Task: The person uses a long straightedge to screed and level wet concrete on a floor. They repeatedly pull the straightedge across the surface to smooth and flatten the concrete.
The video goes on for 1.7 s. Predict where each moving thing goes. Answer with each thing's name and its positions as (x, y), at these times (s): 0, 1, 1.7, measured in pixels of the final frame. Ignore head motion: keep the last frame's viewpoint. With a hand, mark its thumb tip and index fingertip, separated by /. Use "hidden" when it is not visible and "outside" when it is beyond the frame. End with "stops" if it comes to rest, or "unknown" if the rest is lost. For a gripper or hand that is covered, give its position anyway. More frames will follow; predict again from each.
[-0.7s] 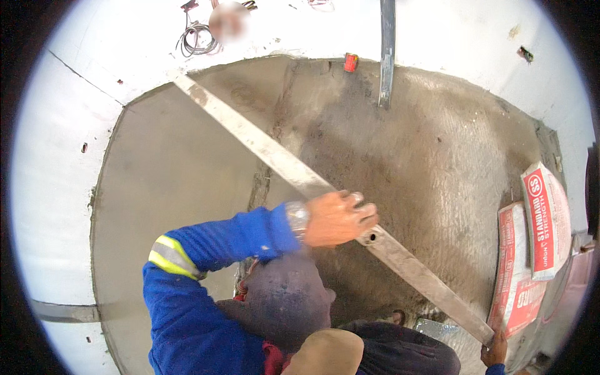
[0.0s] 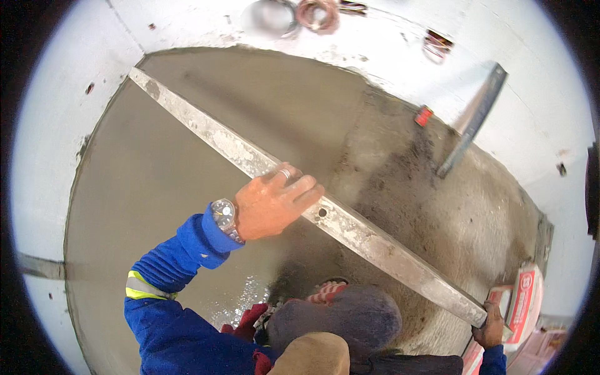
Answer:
long metal straightedge: (305, 202) (285, 208) (264, 190)
left hand: (293, 206)/(319, 189) (179, 208)/(196, 173) (299, 217)/(328, 181)
right hand: (477, 324)/(485, 306) (441, 236)/(436, 215) (452, 228)/(445, 207)

